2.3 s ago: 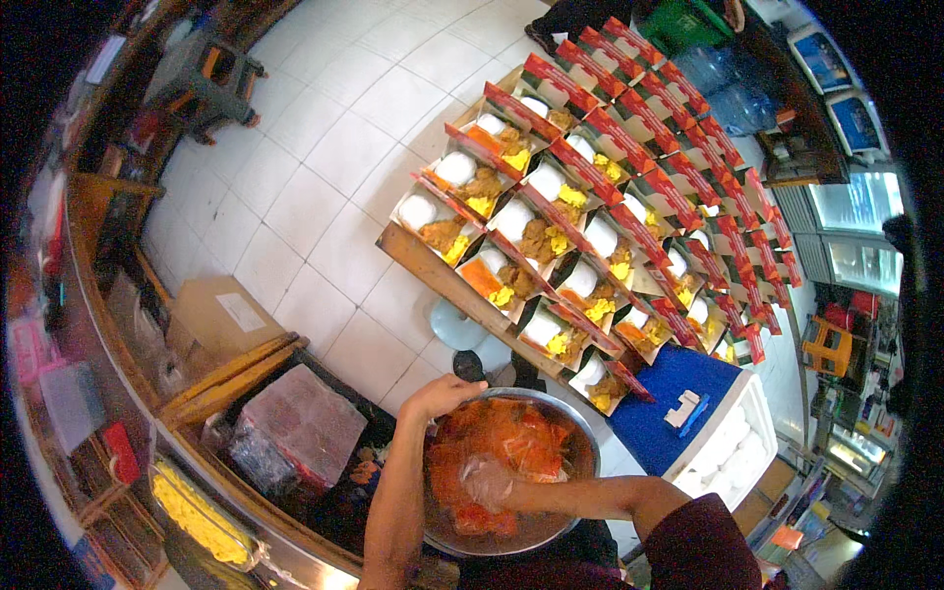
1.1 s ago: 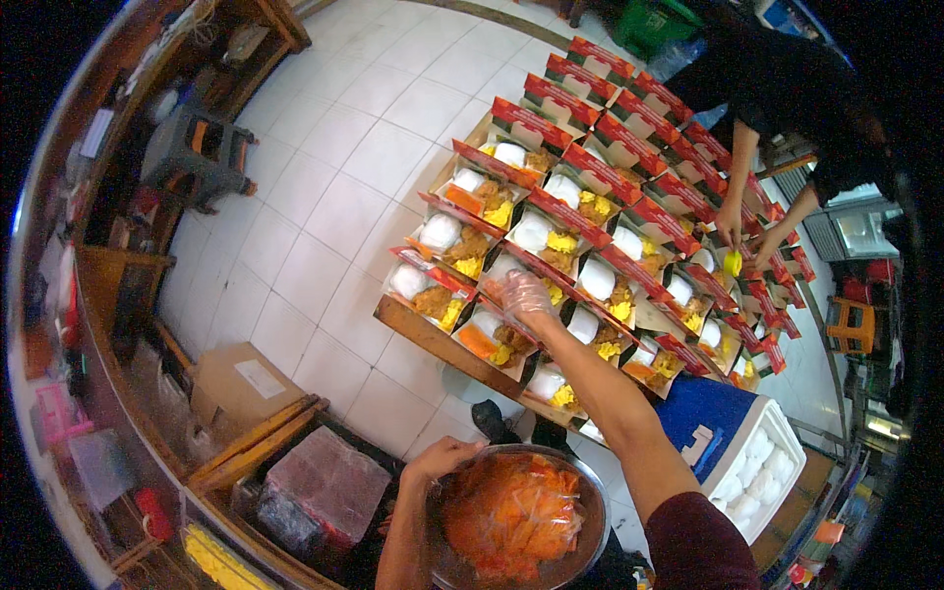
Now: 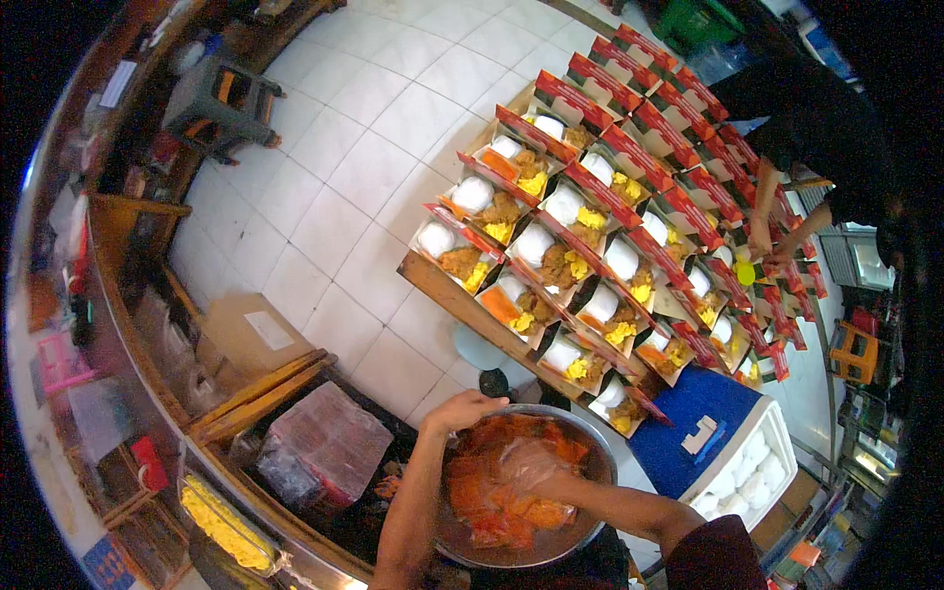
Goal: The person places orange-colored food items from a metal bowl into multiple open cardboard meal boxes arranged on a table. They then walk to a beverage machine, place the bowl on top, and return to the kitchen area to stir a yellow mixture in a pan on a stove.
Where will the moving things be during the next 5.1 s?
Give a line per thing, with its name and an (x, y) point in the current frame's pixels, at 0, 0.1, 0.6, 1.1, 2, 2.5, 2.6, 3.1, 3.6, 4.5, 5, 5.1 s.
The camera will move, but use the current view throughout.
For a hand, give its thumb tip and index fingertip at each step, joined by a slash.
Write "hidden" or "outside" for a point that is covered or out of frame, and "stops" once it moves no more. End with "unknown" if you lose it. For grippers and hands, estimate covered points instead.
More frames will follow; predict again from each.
large metal bowl of orange sauce packets: (522, 487) (525, 486) (522, 490) (516, 485) (477, 482) (595, 501) (618, 504) (685, 584) (649, 587) (763, 450) (835, 327) (839, 302)
clear plastic glove: (529, 465) (535, 464) (606, 467) (622, 493) (606, 524) (704, 569) (708, 584) outside outside (750, 555) (858, 406) (869, 374)
left hand: (507, 401)/(490, 421) (511, 401)/(492, 421) (522, 406)/(501, 422) (522, 407)/(508, 423) (397, 442)/(402, 435) (579, 499)/(579, 479) (630, 494)/(627, 472) (776, 544)/(765, 546) (775, 566)/(760, 570) (830, 379)/(819, 388) (858, 261)/(853, 268) (856, 241)/(850, 246)
right hand: (509, 478)/(507, 474) (518, 475)/(519, 471) (577, 453)/(576, 448) (616, 470)/(611, 458) (598, 510)/(592, 485) (708, 569)/(728, 525) (715, 578)/(733, 540) outside outside (781, 533)/(780, 524) (865, 388)/(860, 380) (873, 354)/(869, 345)

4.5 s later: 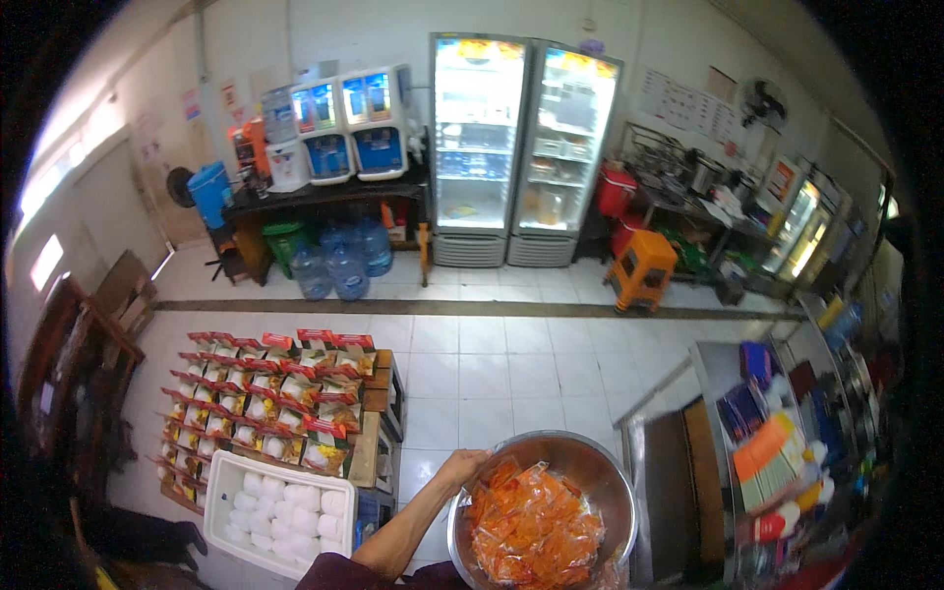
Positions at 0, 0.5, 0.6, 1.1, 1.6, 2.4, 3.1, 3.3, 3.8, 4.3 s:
large metal bowl of orange sauce packets: (541, 516) (513, 369) (499, 350) (470, 238) (423, 208) (356, 122) (380, 69) (380, 71) (388, 65) (388, 65)
clear plastic glove: (612, 577) (603, 359) (585, 329) (531, 207) (468, 171) (410, 91) (423, 54) (430, 50) (397, 46) (401, 44)
left hand: (490, 451)/(496, 462) (429, 353)/(438, 357) (419, 340)/(426, 344) (403, 234)/(412, 236) (379, 213)/(383, 215) (298, 114)/(308, 115) (339, 56)/(338, 59) (340, 57)/(341, 63) (388, 41)/(385, 33) (392, 36)/(388, 33)
right hand: (625, 535)/(620, 529) (590, 344)/(582, 347) (568, 318)/(559, 319) (512, 204)/(508, 207) (456, 170)/(453, 175) (407, 77)/(402, 78) (417, 48)/(416, 49) (417, 45)/(425, 49) (385, 51)/(393, 53) (389, 44)/(393, 48)

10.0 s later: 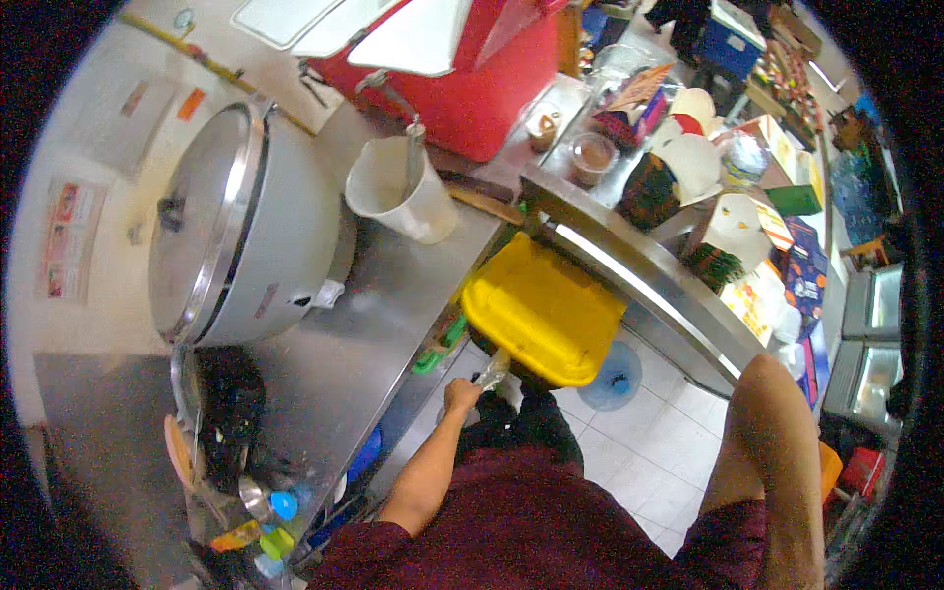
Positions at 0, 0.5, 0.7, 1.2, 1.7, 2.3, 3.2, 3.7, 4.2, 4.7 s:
clear plastic glove: (493, 372) (475, 397) (452, 433) (432, 415) (397, 290) (385, 306) (385, 306) hidden hidden hidden
gray spatula: hidden hidden hidden (194, 479) (194, 479) (194, 479) (163, 465) (181, 458) (172, 444) (184, 464)
left hand: (480, 391)/(468, 393) (481, 376)/(477, 379) (458, 410)/(455, 411) (383, 373)/(402, 369) (477, 436)/(485, 438) (404, 481)/(419, 479) (217, 491)/(224, 484) (222, 477)/(226, 476) stops

